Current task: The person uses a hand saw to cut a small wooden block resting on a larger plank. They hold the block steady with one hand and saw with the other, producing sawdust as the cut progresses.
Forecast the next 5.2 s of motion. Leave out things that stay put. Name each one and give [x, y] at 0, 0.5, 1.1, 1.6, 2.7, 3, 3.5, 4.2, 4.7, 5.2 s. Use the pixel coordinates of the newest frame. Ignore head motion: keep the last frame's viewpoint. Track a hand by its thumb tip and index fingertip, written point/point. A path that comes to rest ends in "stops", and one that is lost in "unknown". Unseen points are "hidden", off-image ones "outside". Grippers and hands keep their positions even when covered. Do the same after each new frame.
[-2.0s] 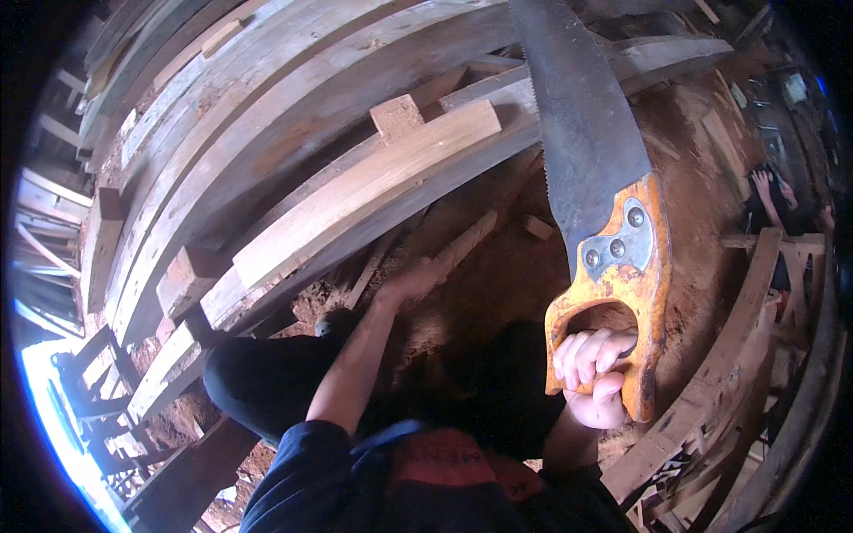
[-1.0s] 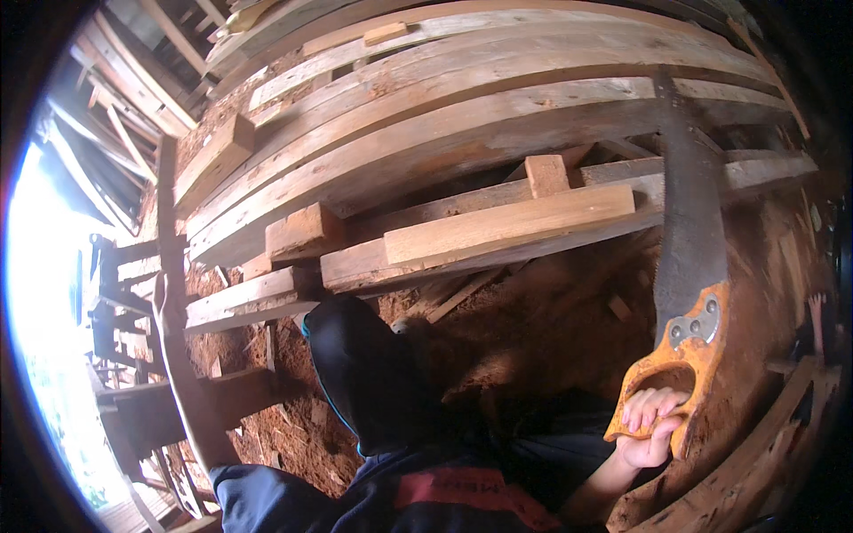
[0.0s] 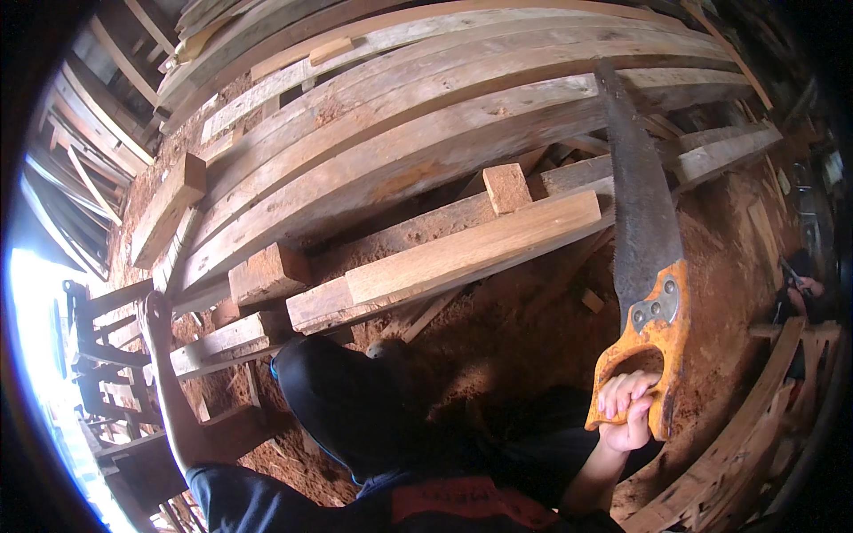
thin notched wooden slat: [177, 251] [162, 278] [162, 278] [162, 278] [162, 278] [162, 278] [158, 271] [112, 272] [109, 271] [117, 266]
left hand: [157, 309]/[147, 306] [333, 284]/[334, 245] [499, 251]/[491, 216] [505, 262]/[501, 220] [269, 203]/[248, 175] [148, 302]/[155, 297] [146, 290]/[148, 297] [103, 263]/[95, 258] [104, 255]/[97, 252] [106, 237]/[102, 237]

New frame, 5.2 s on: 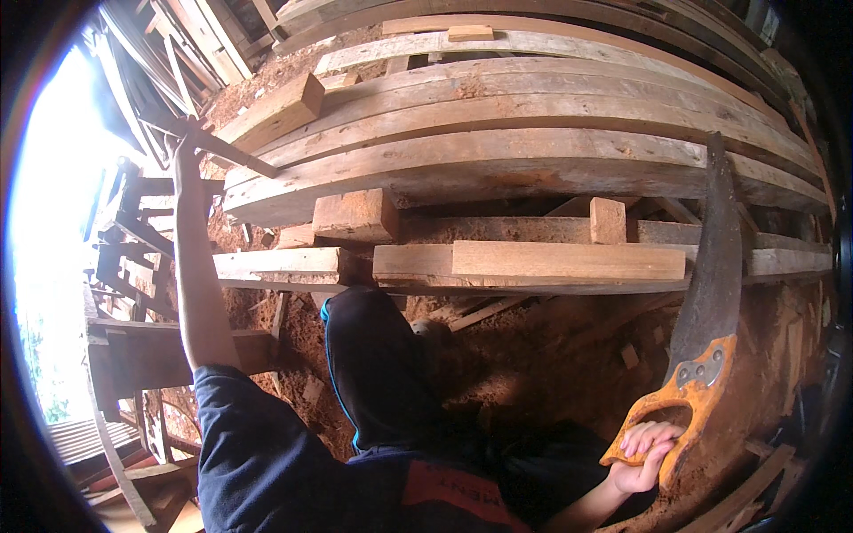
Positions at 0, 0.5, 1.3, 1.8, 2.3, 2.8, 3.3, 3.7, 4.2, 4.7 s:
hand saw with orange handle: [706, 320] [707, 318] [707, 320] [705, 319] [707, 321] [704, 319] [708, 316] [700, 320] [721, 334] [688, 312]
thin notched wooden slat: [211, 144] [219, 120] [212, 133] [249, 118] [254, 117] stops
left hand: [194, 118]/[188, 119] [203, 113]/[202, 118] [190, 134]/[191, 128] [219, 132]/[223, 128] [229, 125]/[236, 134] [301, 121]/[282, 120] [619, 295]/[609, 223] [603, 288]/[595, 233] [623, 286]/[605, 239] [624, 286]/[604, 239]
right hand: [668, 446]/[657, 439] [667, 445]/[655, 439] [666, 446]/[655, 440] [665, 442]/[655, 435] [664, 447]/[656, 439] [663, 445]/[655, 436] [658, 444]/[651, 436] [630, 443]/[635, 436] [637, 461]/[642, 455] [640, 445]/[631, 443]

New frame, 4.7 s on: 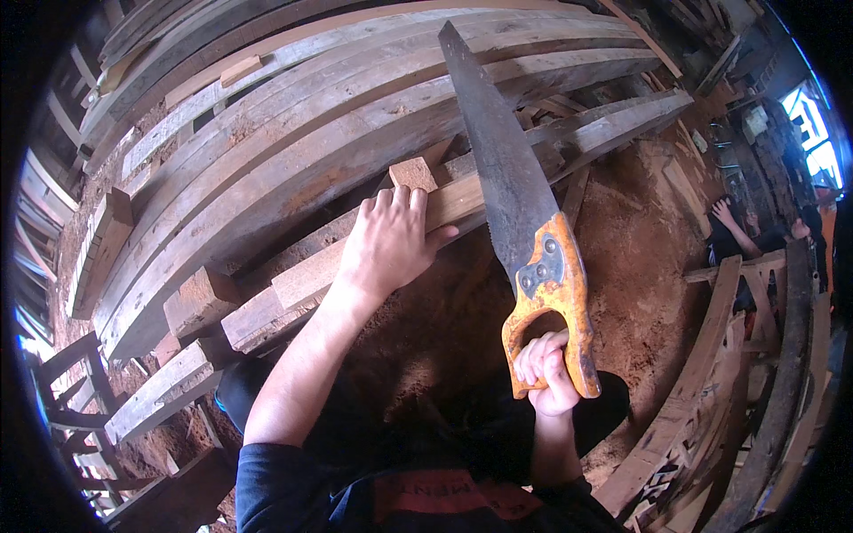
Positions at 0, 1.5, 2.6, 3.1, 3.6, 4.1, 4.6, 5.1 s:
hand saw with orange handle: [525, 220] [502, 231] [480, 229] [457, 233] [497, 227] [498, 229] [492, 231] [481, 196]
long light wooden block: [393, 232] [385, 237] [374, 233] [362, 227] [372, 235] stops
left hand: [453, 230]/[412, 200] [458, 228]/[426, 199] [444, 233]/[414, 199] [440, 231]/[405, 203] [441, 233]/[405, 202] [438, 233]/[408, 205] stops
right hand: [554, 358]/[546, 360] [491, 385]/[505, 378] [466, 381]/[481, 380] [447, 383]/[464, 383] [518, 372]/[514, 370] [504, 380]/[503, 373] [491, 375]/[498, 373] [486, 338]/[491, 341]

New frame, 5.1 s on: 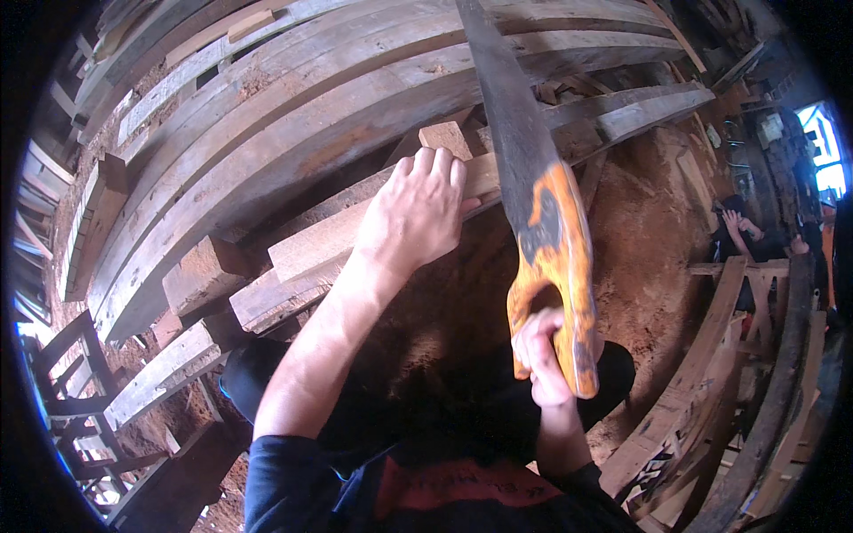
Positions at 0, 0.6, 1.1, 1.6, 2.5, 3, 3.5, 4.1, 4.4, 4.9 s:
hand saw with orange handle: [530, 171] [531, 154] [544, 250] [564, 205] [543, 204] [539, 232] [526, 166] [532, 212] [542, 251] [519, 171]
right hand: [527, 322]/[531, 324] [542, 309]/[537, 312] [538, 403]/[542, 394] [561, 382]/[561, 374] [540, 375]/[546, 366] [518, 383]/[530, 376] [515, 328]/[521, 327] [506, 354]/[515, 352] [523, 391]/[526, 387] [504, 347]/[518, 344]

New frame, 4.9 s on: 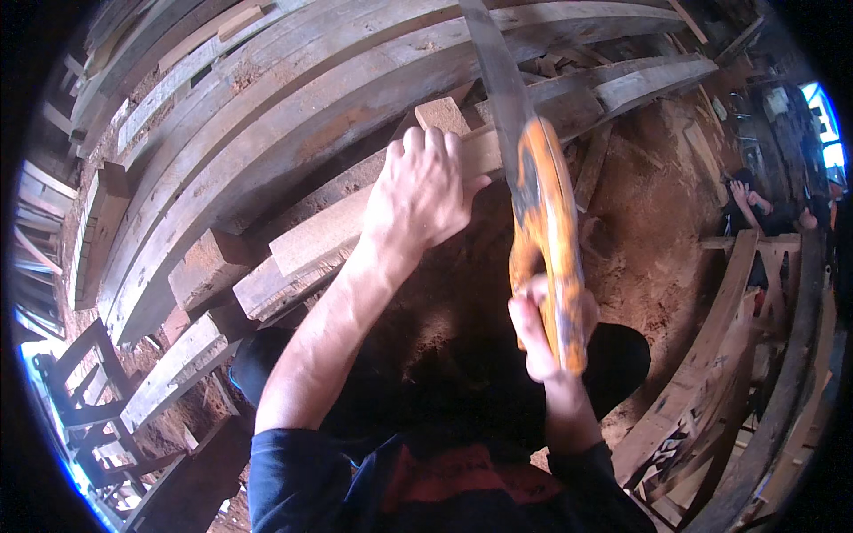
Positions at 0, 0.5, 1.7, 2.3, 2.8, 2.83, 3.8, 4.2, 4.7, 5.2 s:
hand saw with orange handle: [522, 140] [537, 173] [555, 222] [547, 206] [593, 156] [586, 155] [557, 163] [564, 166] [563, 168] [560, 175]
long light wooden block: [400, 193] [401, 193] [403, 189] [401, 180] [404, 178] [404, 176] [402, 187] stops
left hand: [484, 174]/[443, 152] [485, 172]/[443, 148] [486, 171]/[446, 147] [478, 171]/[441, 145] [477, 170]/[446, 145] [478, 170]/[447, 145] [476, 177]/[439, 149] [488, 183]/[444, 155] [491, 193]/[442, 148] [478, 189]/[439, 148]
right hand: [515, 325]/[528, 321] [525, 329]/[533, 323] [527, 376]/[540, 379] [538, 375]/[550, 354] [585, 327]/[586, 324] [583, 322]/[583, 317] [567, 319]/[567, 314] [583, 320]/[586, 313] [570, 329]/[577, 310] [567, 325]/[574, 320]

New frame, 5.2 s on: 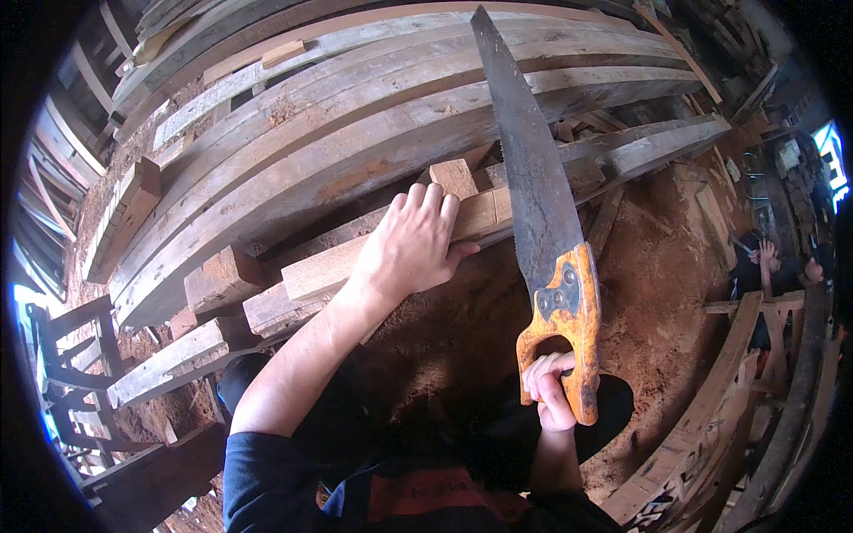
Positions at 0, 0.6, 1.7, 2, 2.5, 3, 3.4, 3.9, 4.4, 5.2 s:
hand saw with orange handle: [549, 240] [545, 241] [549, 241] [551, 237] [542, 246] [533, 242] [529, 245] [522, 263] [521, 265] [528, 278]
long light wooden block: [407, 239] [407, 236] [407, 236] [406, 237] [406, 241] [403, 242] [402, 244] [376, 263] [376, 264] [382, 265]
right hand: [543, 380]/[550, 376] [529, 381]/[534, 378] [547, 396]/[544, 371] [576, 385]/[560, 368] [570, 412]/[560, 397] [541, 414]/[543, 396] [524, 409]/[530, 400] [510, 419]/[517, 409] [504, 427]/[516, 416] [517, 432]/[526, 419]

